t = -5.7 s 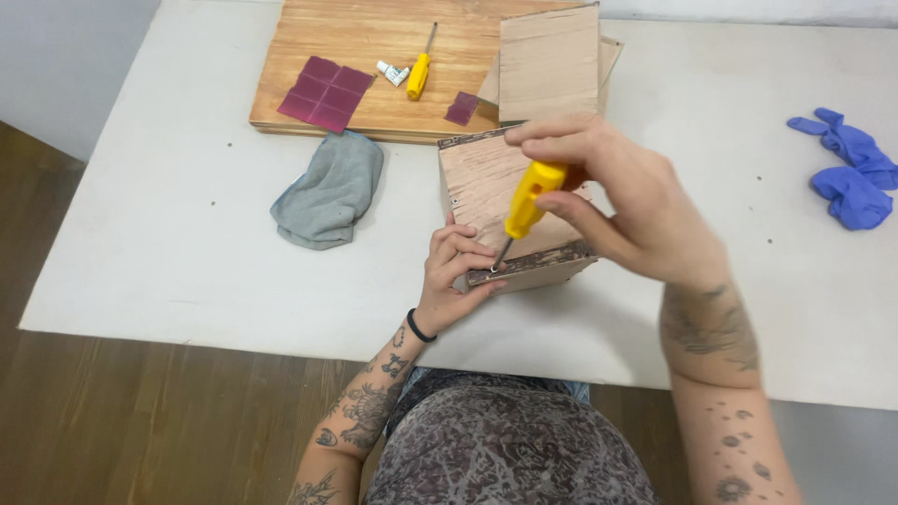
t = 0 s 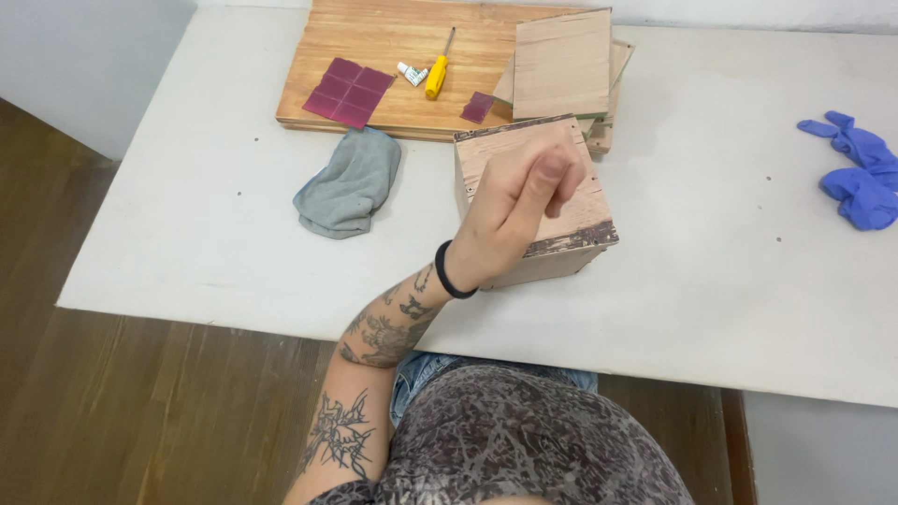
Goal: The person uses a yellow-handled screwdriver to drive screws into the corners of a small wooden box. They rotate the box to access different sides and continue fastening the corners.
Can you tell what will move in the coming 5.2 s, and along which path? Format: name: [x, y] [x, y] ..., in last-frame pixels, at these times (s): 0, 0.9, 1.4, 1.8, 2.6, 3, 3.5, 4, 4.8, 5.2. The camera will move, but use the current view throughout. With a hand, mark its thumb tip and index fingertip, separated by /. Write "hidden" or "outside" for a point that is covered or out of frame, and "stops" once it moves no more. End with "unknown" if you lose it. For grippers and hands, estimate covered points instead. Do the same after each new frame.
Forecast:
small wooden box: [535, 201] [535, 201] [535, 201] [535, 201] [535, 201] [517, 199] [516, 197] [516, 203] [518, 199] [520, 192]
yellow-handled screwdriver: hidden [567, 219] [549, 233] [549, 217] [513, 242] [512, 235] [510, 227] [508, 219] [527, 221] [532, 219]
left hand: [557, 151]/[566, 203] [613, 253]/[565, 238] [561, 277]/[568, 253] [517, 259]/[512, 240] [459, 311]/[441, 324] [519, 268]/[506, 253] stops
right hand: [878, 179]/[863, 194] [688, 321]/[662, 272] [551, 245]/[517, 194] [536, 197]/[553, 161] [556, 194]/[533, 237] [584, 289]/[568, 243] [543, 213]/[536, 249] [552, 162]/[556, 210] [603, 185]/[571, 227] [585, 215]/[574, 246]

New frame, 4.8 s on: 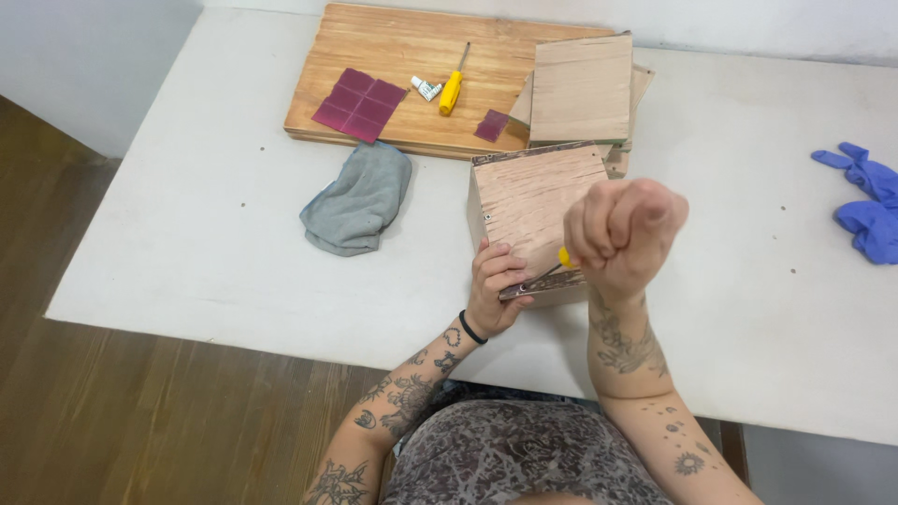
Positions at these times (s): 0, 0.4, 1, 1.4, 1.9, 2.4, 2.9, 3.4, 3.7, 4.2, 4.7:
small wooden box: [544, 224] [548, 218] [550, 219] [566, 223] [584, 235] [579, 214] [557, 194] [536, 224] [545, 223] [557, 222] [557, 222]
yellow-handled screwdriver: [567, 257] [574, 255] [584, 252] [555, 254] [618, 271] [679, 303] [628, 281] [602, 327] [662, 281] [667, 311] [674, 322]
left hand: [534, 299]/[524, 274] [535, 298]/[530, 275] [530, 300]/[528, 276] [528, 305]/[528, 279] [560, 309]/[532, 273] [561, 281]/[528, 248] [539, 258]/[502, 230] [454, 209]/[475, 168] [459, 186]/[491, 160] [453, 115]/[482, 129] [415, 83]/[415, 88]
right hand: [658, 227]/[612, 264] [645, 262]/[620, 288] [639, 212]/[600, 246] [586, 195]/[582, 245] [757, 329]/[718, 338] [633, 287]/[655, 249] [595, 269]/[615, 237] [567, 314]/[574, 281] [617, 277]/[646, 226] [629, 288]/[643, 274] [636, 296]/[650, 280]

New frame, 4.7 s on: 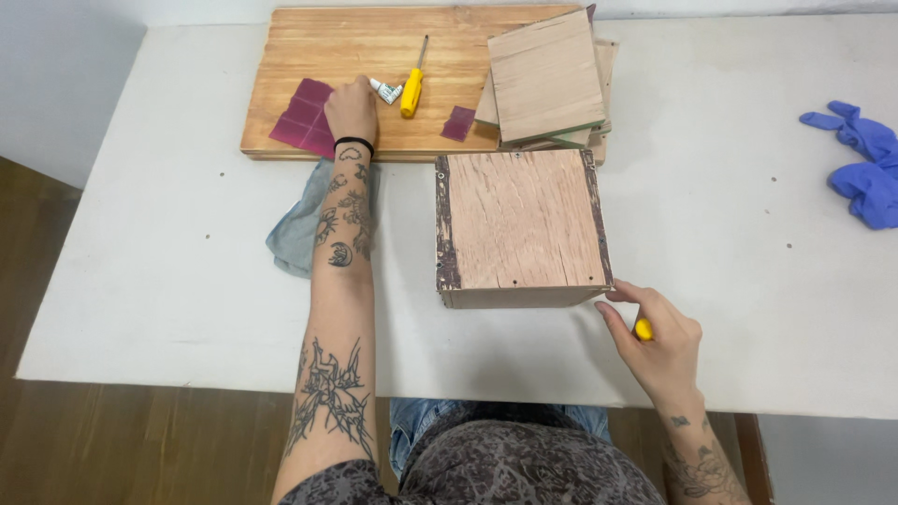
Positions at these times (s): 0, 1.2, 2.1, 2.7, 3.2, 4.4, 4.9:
yellow-handled screwdriver: [643, 328] [666, 354] [693, 377] [715, 381] [621, 307] [542, 275] [537, 273]
left hand: [364, 89]/[365, 94] [365, 93]/[368, 98] [504, 284]/[510, 275] [514, 291]/[514, 284] [508, 284]/[515, 277] [501, 294]/[492, 283] [503, 296]/[493, 285]
right hand: [603, 303]/[615, 285] [627, 324]/[636, 315] [656, 333]/[659, 334] [774, 388]/[746, 379] [673, 286]/[639, 278] [562, 225]/[525, 226] [569, 214]/[526, 221]

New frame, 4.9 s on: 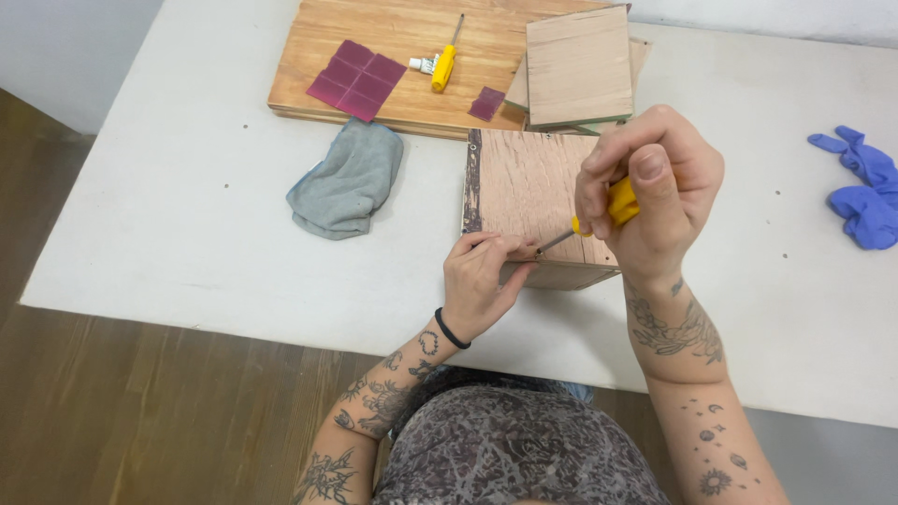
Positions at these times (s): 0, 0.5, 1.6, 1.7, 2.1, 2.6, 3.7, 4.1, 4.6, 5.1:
yellow-handled screwdriver: [603, 213] [587, 208] [587, 217] [590, 215] [597, 231] [585, 232] [584, 234] [581, 231] [575, 215] [595, 223]
left hand: [530, 263]/[525, 248] [531, 263]/[525, 249] [533, 255]/[536, 242] [531, 256]/[537, 240] [531, 257]/[536, 240] [528, 264]/[487, 210] [502, 262]/[453, 201] unknown
right hand: [652, 151]/[594, 166] [635, 194]/[590, 173] [587, 200]/[603, 171] [584, 201]/[611, 168] [585, 213]/[608, 203] [585, 235]/[591, 201] [578, 233]/[579, 197] [574, 235]/[595, 197] [587, 214]/[584, 183] [588, 231]/[625, 225]

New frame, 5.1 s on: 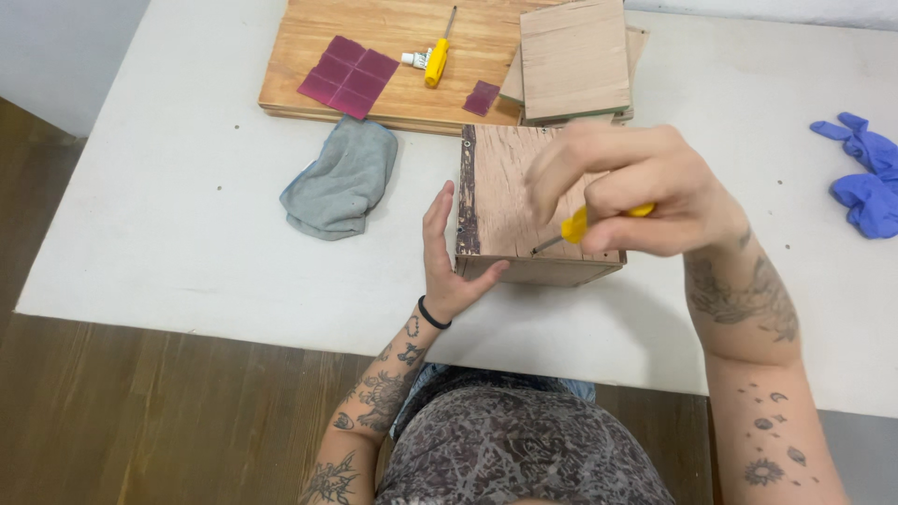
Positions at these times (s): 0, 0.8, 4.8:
yellow-handled screwdriver: [585, 224] [608, 225] hidden
left hand: [505, 259]/[447, 196] [535, 252]/[521, 258] [633, 118]/[634, 180]
right hand: [578, 234]/[616, 225] [586, 273]/[613, 251] unknown

